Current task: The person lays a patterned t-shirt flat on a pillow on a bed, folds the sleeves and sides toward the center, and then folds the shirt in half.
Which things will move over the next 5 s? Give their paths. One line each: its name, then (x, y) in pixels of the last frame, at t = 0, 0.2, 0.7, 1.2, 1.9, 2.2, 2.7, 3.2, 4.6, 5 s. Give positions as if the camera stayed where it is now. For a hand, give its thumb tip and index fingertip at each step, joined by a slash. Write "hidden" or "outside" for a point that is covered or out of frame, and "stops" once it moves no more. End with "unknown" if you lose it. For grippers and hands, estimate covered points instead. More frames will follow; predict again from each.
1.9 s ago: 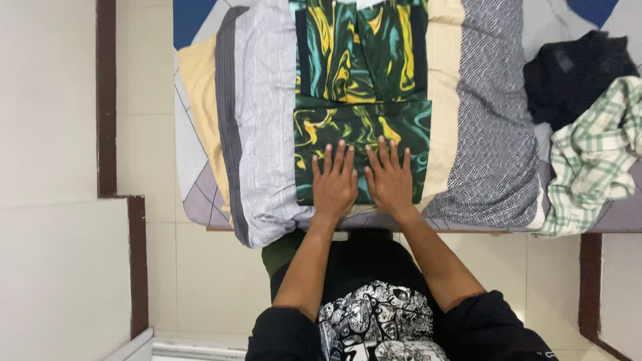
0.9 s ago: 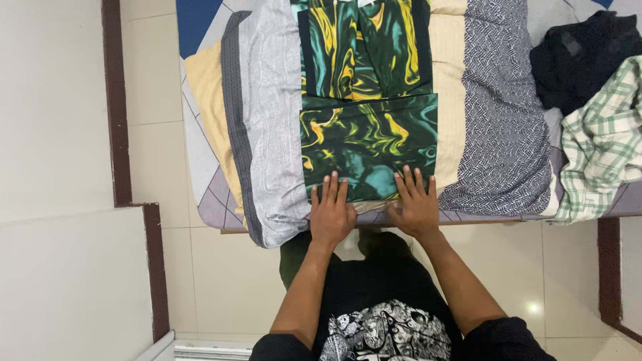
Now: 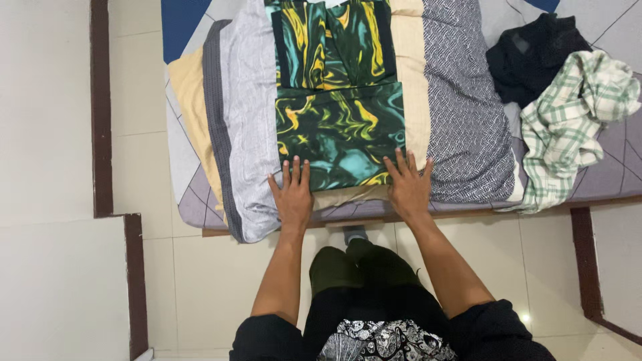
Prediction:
green and yellow marble-patterned t-shirt: (338, 92) (349, 101) (356, 129) (371, 156) (357, 137) (352, 127) (347, 113) (345, 111) (343, 116) (344, 117)
left hand: (301, 185)/(305, 161) (307, 194)/(309, 169) (307, 215)/(304, 190) (314, 240)/(313, 224) (300, 186)/(293, 175) (292, 159)/(287, 152) (289, 135)/(283, 123) (285, 117)/(280, 102) (332, 110)/(330, 90) (329, 110)/(322, 89)
right hand: (393, 184)/(385, 157) (404, 188)/(397, 160) (419, 202)/(410, 178) (433, 227)/(429, 207) (427, 166)/(431, 154) (418, 138)/(422, 130) (409, 114)/(409, 105) (402, 96)/(403, 88) (343, 108)/(339, 90) (355, 106)/(351, 88)

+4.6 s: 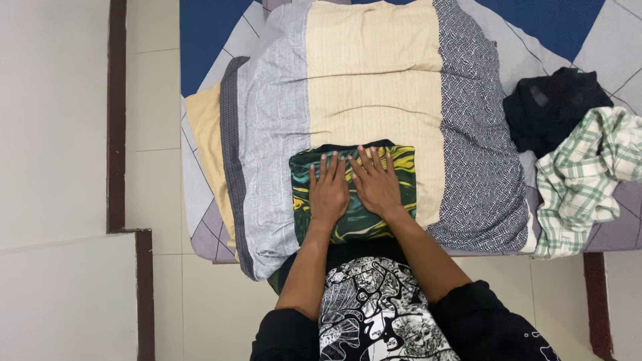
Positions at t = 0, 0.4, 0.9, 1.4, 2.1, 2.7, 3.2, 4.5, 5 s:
green and yellow marble-patterned t-shirt: (354, 193) (356, 193) (357, 194) (352, 199) (348, 195) (350, 188) (360, 189) (359, 195) (356, 164)
left hand: (343, 178)/(342, 158) (341, 179)/(334, 158) (321, 183)/(309, 162) (318, 200)/(307, 179) (327, 223)/(338, 222) (321, 223)/(315, 212) (341, 196)/(335, 177) (334, 173)/(331, 162) (313, 150)/(317, 130)
right hand: (354, 177)/(351, 158) (367, 175)/(364, 156) (383, 170)/(385, 150) (364, 205)/(370, 179) (373, 212)/(360, 220) (387, 219)/(386, 202) (373, 192)/(374, 176) (391, 167)/(387, 153) (391, 137)/(383, 126)

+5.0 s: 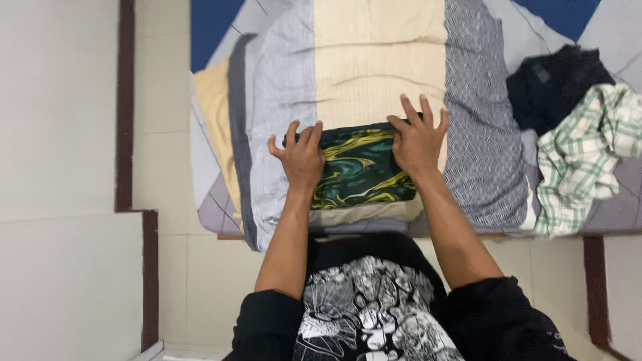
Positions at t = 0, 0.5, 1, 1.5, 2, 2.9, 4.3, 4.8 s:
green and yellow marble-patterned t-shirt: (358, 163) (348, 89) (356, 121) (366, 144) (362, 142) (357, 171) (350, 147) (357, 133)
left hand: (312, 146)/(318, 125) (292, 103)/(300, 81) (321, 169)/(324, 150) (340, 207)/(340, 185) (348, 175)/(342, 154) (347, 154)/(343, 132) (336, 155)/(326, 132) (333, 158)/(324, 139)
right hand: (396, 137)/(388, 124) (395, 79)/(385, 66) (402, 155)/(395, 140) (399, 199)/(394, 181) (371, 165)/(373, 147) (359, 152)/(355, 131) (359, 154)/(362, 132) (373, 161)/(380, 136)

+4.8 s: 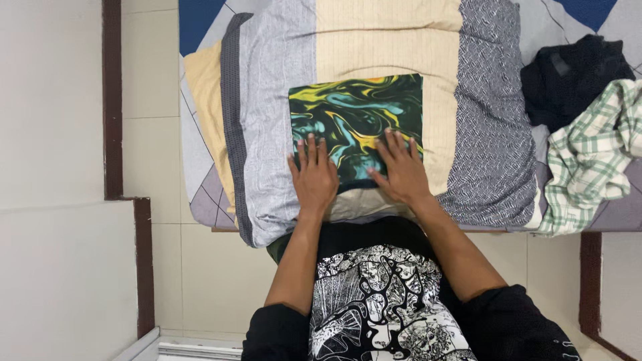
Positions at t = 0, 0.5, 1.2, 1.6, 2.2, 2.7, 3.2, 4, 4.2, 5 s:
green and yellow marble-patterned t-shirt: (356, 133) (360, 121) (367, 130) (369, 130) (366, 134) (353, 152) (339, 219) (319, 247) (308, 240) (251, 255)
left hand: (330, 160)/(321, 140) (346, 179)/(343, 148) (333, 184)/(347, 156) (324, 182)/(342, 155) (323, 187)/(338, 162) (309, 200)/(307, 183) (295, 242)/(290, 226) (273, 278)/(263, 275) (271, 279)/(261, 276) (229, 301)/(216, 304)
right hand: (373, 164)/(381, 137) (388, 180)/(387, 148) (396, 185)/(395, 152) (400, 182)/(396, 149) (407, 183)/(395, 155) (407, 183)/(399, 158) (392, 205)/(379, 183) (359, 205)/(344, 196) (338, 190)/(324, 182) (260, 198)/(250, 192)

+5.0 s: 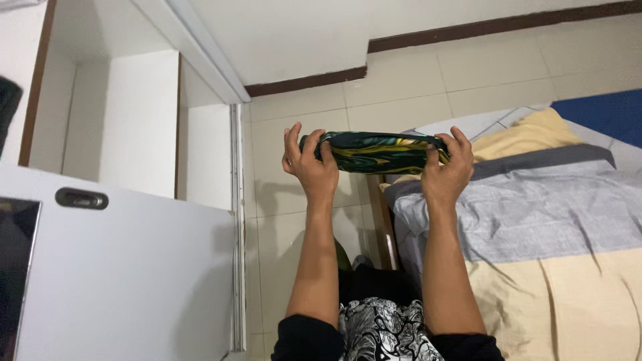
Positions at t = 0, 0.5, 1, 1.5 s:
green and yellow marble-patterned t-shirt: (375, 152) (326, 127) (319, 103) (322, 89)
left hand: (327, 144)/(324, 133) (275, 121)/(273, 112) (265, 92)/(265, 87) (268, 79)/(270, 72)
right hand: (431, 147)/(437, 137) (375, 118)/(379, 108) (364, 98)/(370, 89) (371, 90)/(376, 77)

